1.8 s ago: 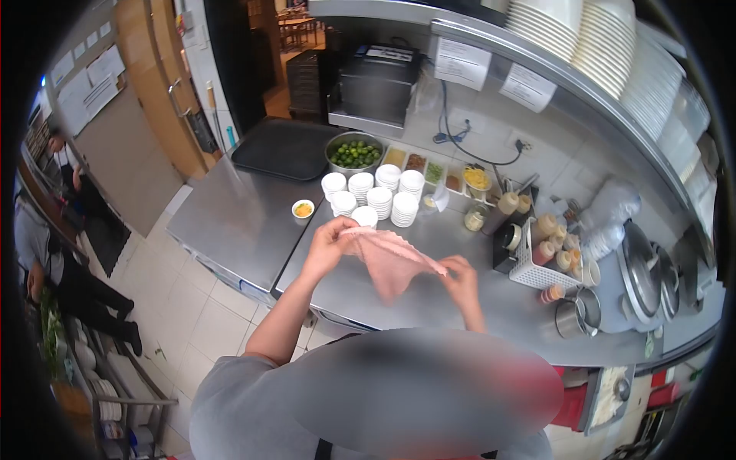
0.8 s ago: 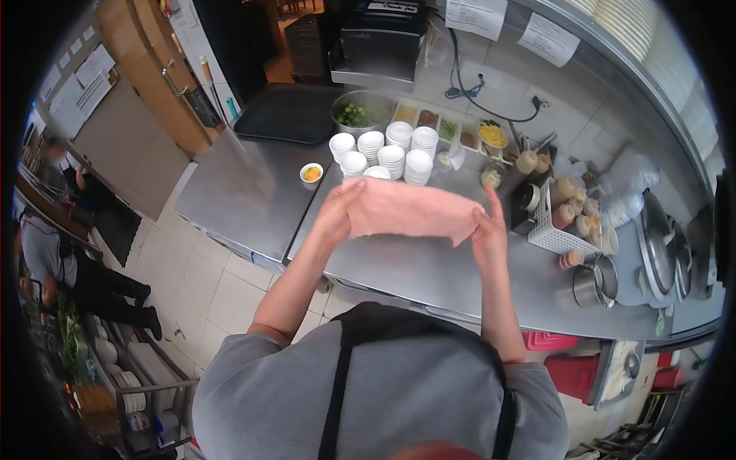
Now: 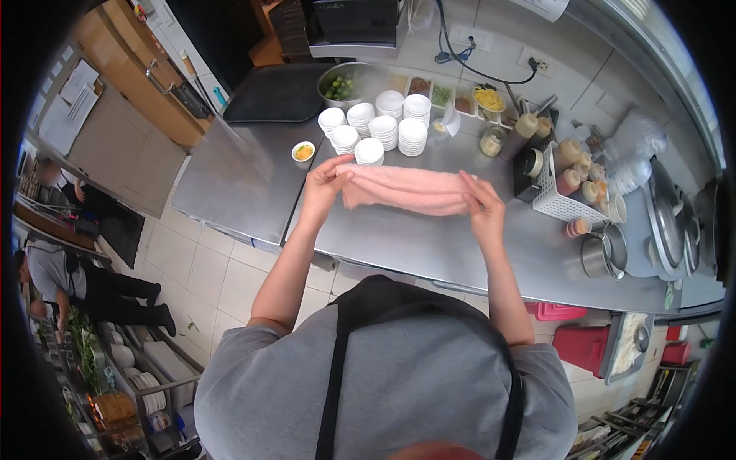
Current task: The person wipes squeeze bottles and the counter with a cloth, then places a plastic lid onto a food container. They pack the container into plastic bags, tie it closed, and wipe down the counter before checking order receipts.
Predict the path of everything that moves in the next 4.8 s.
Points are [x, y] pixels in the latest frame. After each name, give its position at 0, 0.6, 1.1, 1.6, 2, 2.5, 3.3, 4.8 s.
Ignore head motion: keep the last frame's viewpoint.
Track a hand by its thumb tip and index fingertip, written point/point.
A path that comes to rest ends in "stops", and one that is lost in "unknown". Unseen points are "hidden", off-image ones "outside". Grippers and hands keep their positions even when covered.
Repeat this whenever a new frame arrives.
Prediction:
pink cloth: [405, 189] [414, 207] [421, 212] [438, 249] [406, 241] [443, 176] [490, 249] [527, 256]
printed order receipt: [541, 8] [541, 8] [541, 8] [541, 8] [541, 8] [541, 8] [541, 8] outside
left hand: [353, 172]/[353, 154] [348, 190]/[344, 191] [408, 213]/[415, 204] [413, 266]/[427, 250] [333, 316]/[346, 309] [275, 307]/[283, 310] [455, 167]/[459, 171] outside
right hand: [465, 190]/[465, 170] [483, 197]/[487, 196] [417, 225]/[406, 217] [468, 227]/[436, 222] [396, 264]/[397, 233] [429, 183]/[435, 162] [480, 253]/[485, 238] [510, 238]/[530, 228]

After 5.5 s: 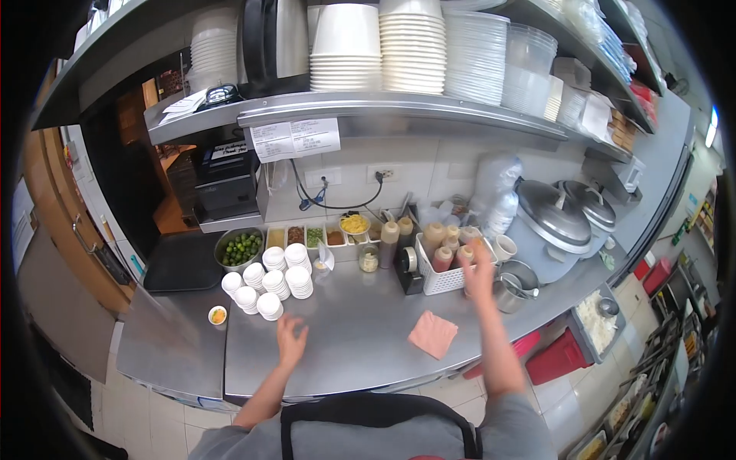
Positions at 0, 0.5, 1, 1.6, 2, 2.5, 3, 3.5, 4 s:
large translucent plastic lid: hidden [469, 0] [459, 5] [461, 7] [471, 2] [444, 77] [304, 299] [291, 314] [292, 323]
left hand: [306, 327]/[301, 318] [295, 356]/[290, 350] [293, 355]/[290, 349] [292, 353]/[290, 348] [292, 354]/[289, 348] [294, 350]/[289, 342] [280, 297]/[276, 280] [260, 317]/[270, 308] [265, 324]/[275, 317]
right hand: [461, 252]/[467, 239] [506, 8]/outside [486, 8]/[486, 0] [471, 4]/outside [488, 4]/outside [468, 92]/[479, 73] [319, 295]/[319, 264] [394, 72]/[403, 61] [401, 56]/[403, 49]

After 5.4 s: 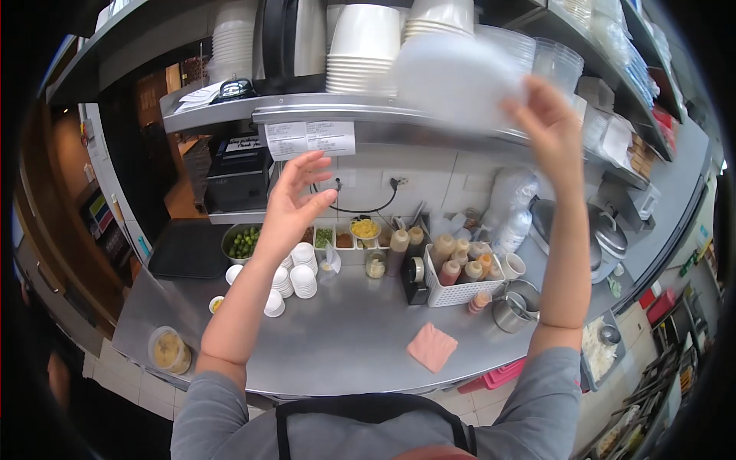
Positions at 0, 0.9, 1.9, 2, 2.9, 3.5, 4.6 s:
left hand: [337, 192]/[324, 154] [286, 274]/[289, 269] [281, 307]/[283, 306] [280, 309]/[283, 308] [288, 307]/[291, 306] [296, 314]/[298, 313] [189, 376]/[192, 377]
right hand: [508, 103]/[510, 83] outside outside outside outside [484, 1]/outside [415, 319]/[412, 314]

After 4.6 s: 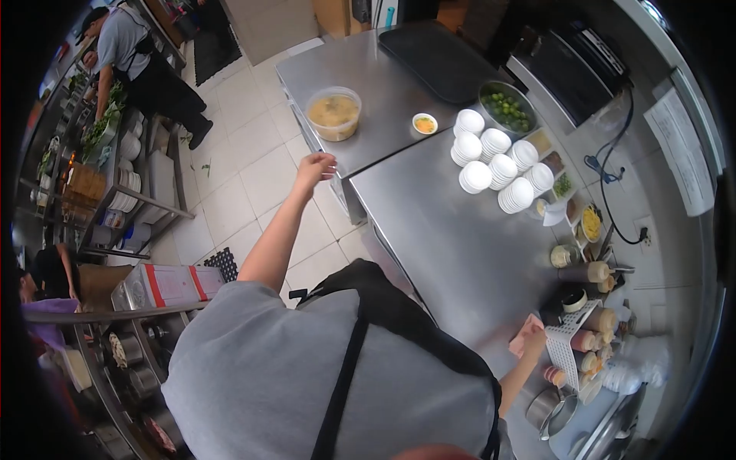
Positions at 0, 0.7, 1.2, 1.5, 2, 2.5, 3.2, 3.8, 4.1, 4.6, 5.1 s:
clear plastic container of soup: [333, 114] [335, 110] [353, 115] [415, 174] [493, 284] [500, 294] stops
small condiment packet with paper slip: [550, 212] [550, 212] [550, 212] [550, 212] [550, 212] [548, 216] [529, 228] stops
left hand: [331, 154]/[334, 156] [312, 97]/[314, 98] [328, 99]/[331, 98] [391, 147]/[395, 146] [480, 252]/[482, 249] [575, 219]/[574, 200] [569, 233]/[577, 223] unknown
right hand: [527, 326]/[531, 320] [351, 114]/[361, 110] [377, 126]/[384, 118] [438, 197]/[449, 186] [503, 304]/[513, 294] [513, 332]/[520, 325] unknown

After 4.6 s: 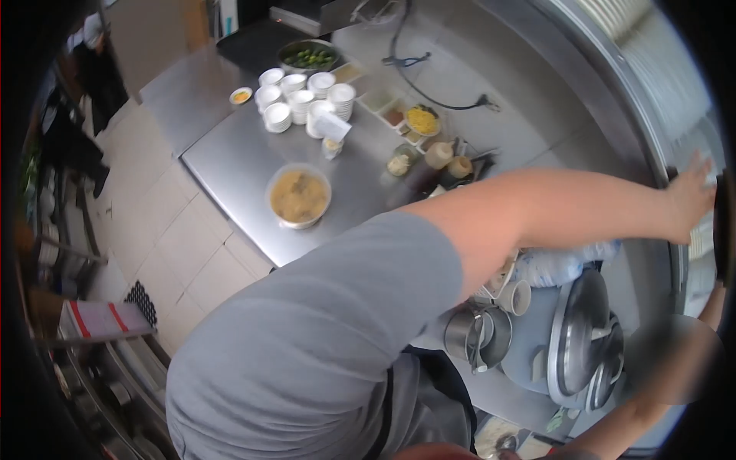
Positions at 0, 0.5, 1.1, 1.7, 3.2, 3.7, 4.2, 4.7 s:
clear plastic container of soup: [299, 195] [299, 195] [299, 195] hidden [298, 194] [302, 199] [300, 193] [290, 171]
clear round container lid: hidden hidden hidden [701, 240] [302, 194] [305, 198] [302, 191] [292, 169]

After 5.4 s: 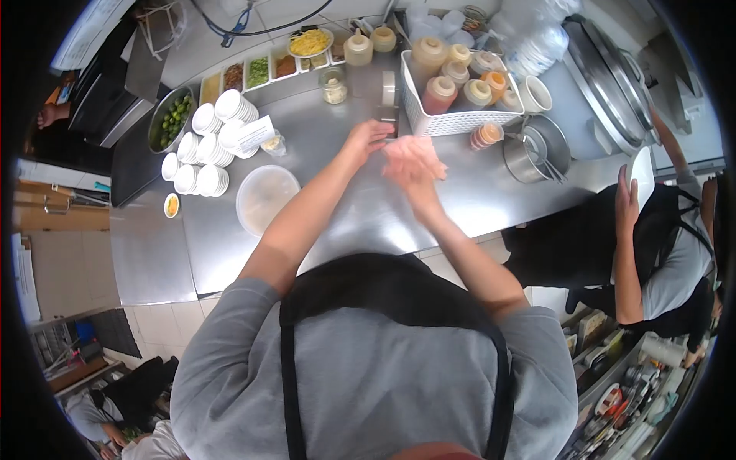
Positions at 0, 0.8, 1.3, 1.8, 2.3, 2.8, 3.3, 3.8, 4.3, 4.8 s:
pink cloth: [419, 155] [419, 155] [419, 155] [419, 155] [326, 227] [526, 200] [472, 198] [455, 200] stops
strip of clear tape: [389, 136] [267, 202] [274, 202] hidden hidden hidden hidden hidden hidden hidden
left hand: [378, 117]/[390, 122] [225, 168]/[227, 165] [248, 187]/[255, 183] [240, 190]/[242, 189] [206, 188]/[210, 188] [208, 181]/[216, 183] [235, 181]/[236, 176] [242, 190]/[251, 188] stops
right hand: [391, 169]/[387, 172] [314, 223]/[322, 227] [299, 217]/[305, 213] [349, 177]/[351, 169] [328, 235]/[315, 225] [513, 199]/[523, 186] [486, 188]/[483, 176] [567, 3]/[582, 3] outside outside

